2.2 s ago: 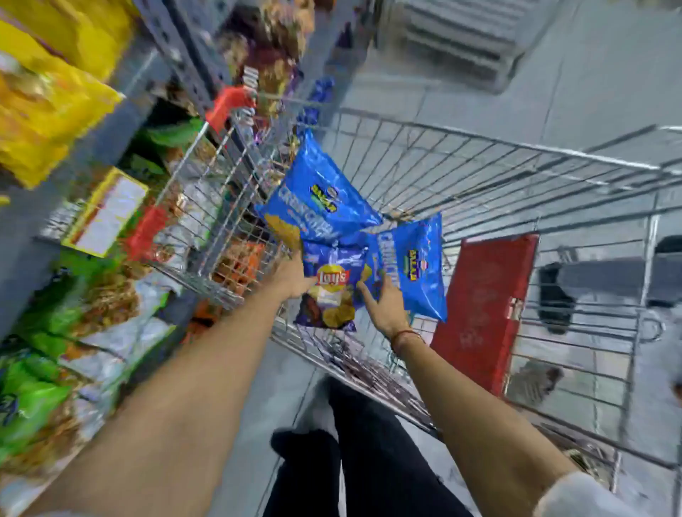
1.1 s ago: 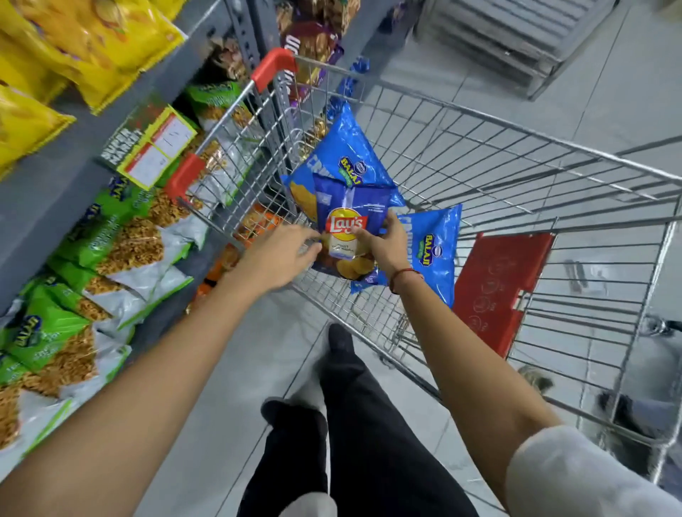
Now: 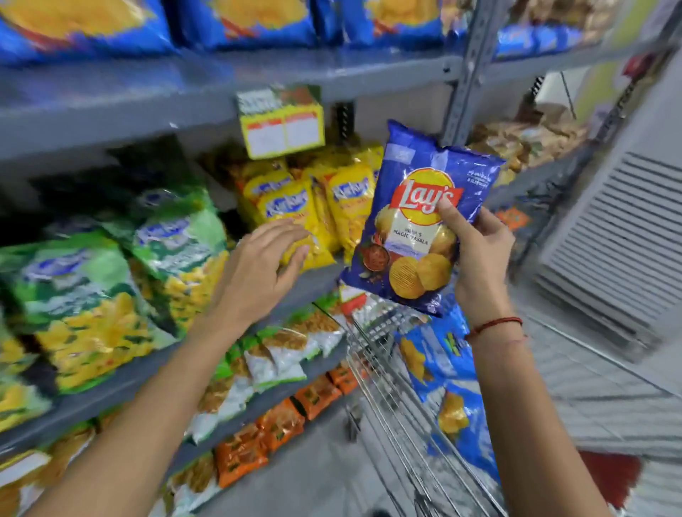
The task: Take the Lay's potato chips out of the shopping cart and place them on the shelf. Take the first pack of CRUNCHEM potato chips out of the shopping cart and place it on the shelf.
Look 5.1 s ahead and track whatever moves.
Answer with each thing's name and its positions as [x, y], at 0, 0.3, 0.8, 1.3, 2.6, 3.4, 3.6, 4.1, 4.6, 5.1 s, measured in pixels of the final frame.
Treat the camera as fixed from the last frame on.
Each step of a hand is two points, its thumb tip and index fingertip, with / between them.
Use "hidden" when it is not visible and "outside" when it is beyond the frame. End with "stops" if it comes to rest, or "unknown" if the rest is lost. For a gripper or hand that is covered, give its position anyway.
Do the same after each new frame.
dark blue Lay's chip bag: [420, 221] [288, 74] outside outside outside stops
blue Balaji Crunchem chip bag: [435, 350] [435, 350] [435, 350] [435, 350] [435, 350] [433, 355] [431, 360] [435, 364] [441, 359] [457, 283]
left hand: [304, 247]/[304, 237] [71, 136]/[74, 116] outside outside [231, 135]/[227, 125] [426, 350]/[420, 340] [422, 329]/[416, 325] [436, 323]/[433, 325] [434, 319]/[429, 321] [453, 250]/[448, 248]
right hand: [438, 203]/[441, 199] [321, 36]/[323, 44] outside outside [321, 126]/[329, 118] [465, 392]/[477, 393] [453, 376]/[468, 376] [467, 368]/[472, 376] [488, 359]/[493, 365] [521, 258]/[519, 268]

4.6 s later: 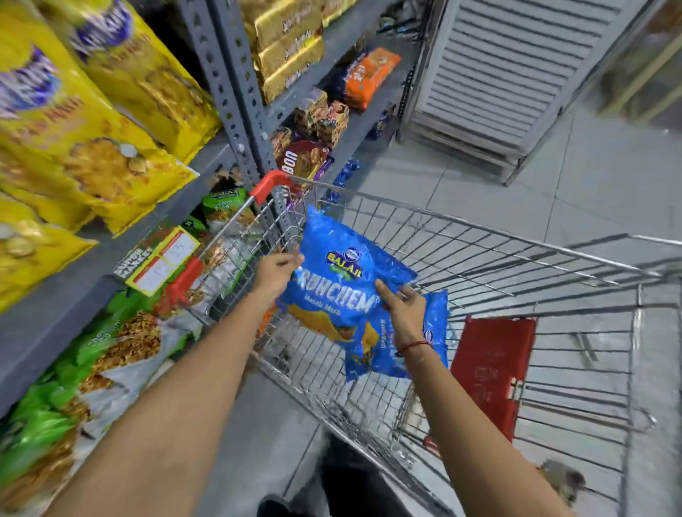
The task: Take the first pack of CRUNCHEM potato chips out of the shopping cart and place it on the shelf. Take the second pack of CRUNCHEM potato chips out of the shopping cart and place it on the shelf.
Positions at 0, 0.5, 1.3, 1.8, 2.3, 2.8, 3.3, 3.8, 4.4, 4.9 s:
blue Balaji Crunchem chip bag: [337, 279] [296, 224] hidden hidden hidden hidden hidden hidden hidden hidden
blue Balaji Crunchem chip bag: [405, 339] [405, 339] [405, 339] [405, 339] [405, 339] [405, 339] [405, 339] [397, 334] [392, 339] [401, 323]
left hand: [302, 257]/[299, 259] [229, 191]/[231, 182] unknown
right hand: [377, 284]/[385, 286] [368, 156]/[368, 178] unknown

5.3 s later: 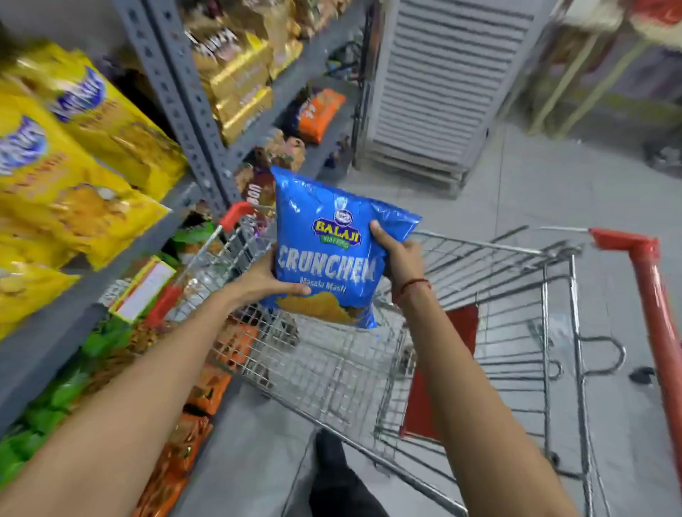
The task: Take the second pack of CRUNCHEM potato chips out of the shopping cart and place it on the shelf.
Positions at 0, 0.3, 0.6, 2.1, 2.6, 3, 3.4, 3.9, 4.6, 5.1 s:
blue Balaji Crunchem chip bag: [334, 250] [168, 112] hidden hidden hidden hidden hidden hidden hidden hidden
left hand: [313, 293]/[303, 251] [206, 207]/[179, 161] unknown
right hand: [367, 229]/[364, 231] [278, 23]/[266, 43] unknown

